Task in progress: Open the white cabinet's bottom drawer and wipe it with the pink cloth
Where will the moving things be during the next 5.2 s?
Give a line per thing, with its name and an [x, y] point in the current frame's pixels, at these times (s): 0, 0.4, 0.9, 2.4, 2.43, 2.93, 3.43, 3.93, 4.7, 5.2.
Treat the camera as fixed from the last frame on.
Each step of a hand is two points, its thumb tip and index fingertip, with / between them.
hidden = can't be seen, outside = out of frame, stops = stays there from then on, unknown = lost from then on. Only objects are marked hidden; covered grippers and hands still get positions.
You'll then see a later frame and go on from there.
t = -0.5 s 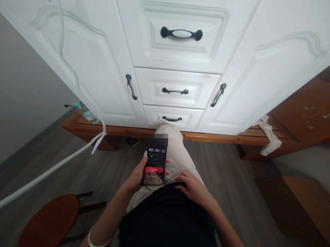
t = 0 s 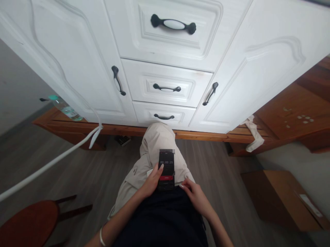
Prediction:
black smartphone: [167, 168] [167, 171] [167, 171] [166, 171] [166, 171] [166, 171] [166, 171] [166, 171] [168, 171] [166, 157]
left hand: [164, 165]/[167, 162] [157, 182]/[157, 182] [165, 169]/[160, 182] [125, 201]/[117, 215] [125, 202]/[116, 215] [105, 227]/[109, 225] [116, 210]/[110, 215] [148, 171]/[150, 168] [163, 167]/[166, 168] [157, 157]/[160, 151]
right hand: [181, 185]/[183, 190] [183, 186]/[185, 191] [179, 192]/[183, 196] [187, 195]/[187, 195] [188, 195]/[188, 195] [202, 213]/[200, 205] [204, 213]/[203, 212] [191, 181]/[187, 179] [178, 170]/[175, 173] [176, 160]/[174, 157]

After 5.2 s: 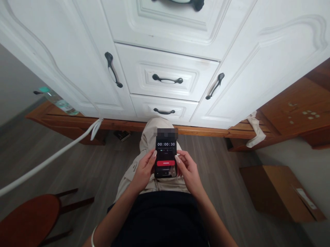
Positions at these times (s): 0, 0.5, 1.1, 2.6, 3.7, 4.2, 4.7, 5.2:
black smartphone: [166, 154] [164, 158] [163, 161] [164, 161] [165, 156] [167, 137] [187, 110] [240, 24]
left hand: [157, 154]/[160, 148] [152, 159]/[159, 147] [162, 195]/[161, 151] [166, 195]/[163, 154] [166, 184]/[163, 148] [145, 142]/[163, 130] [145, 107]/[184, 105] outside/[256, 1]
right hand: [177, 158]/[175, 154] [177, 161]/[174, 154] [178, 161]/[173, 155] [174, 165]/[173, 155] [170, 152]/[175, 160] [172, 150]/[184, 134] [177, 128]/[210, 112] [221, 64]/outside

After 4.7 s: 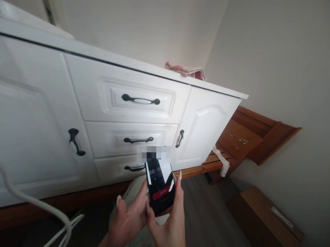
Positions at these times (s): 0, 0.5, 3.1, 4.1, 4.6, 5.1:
black smartphone: [160, 181] [181, 132] hidden hidden hidden hidden
white bottom drawer with black handle: [133, 167] [133, 167] [133, 167] [139, 168] [138, 168] [135, 183]
left hand: [115, 194]/[157, 176] [156, 142]/[185, 126] [137, 170]/[139, 168] [140, 170]/[142, 167] [143, 174]/[144, 167] [142, 196]/[145, 186]
right hand: [153, 203]/[180, 179] [178, 148]/[207, 128] [207, 77]/[222, 77] [186, 77]/[190, 68] unknown

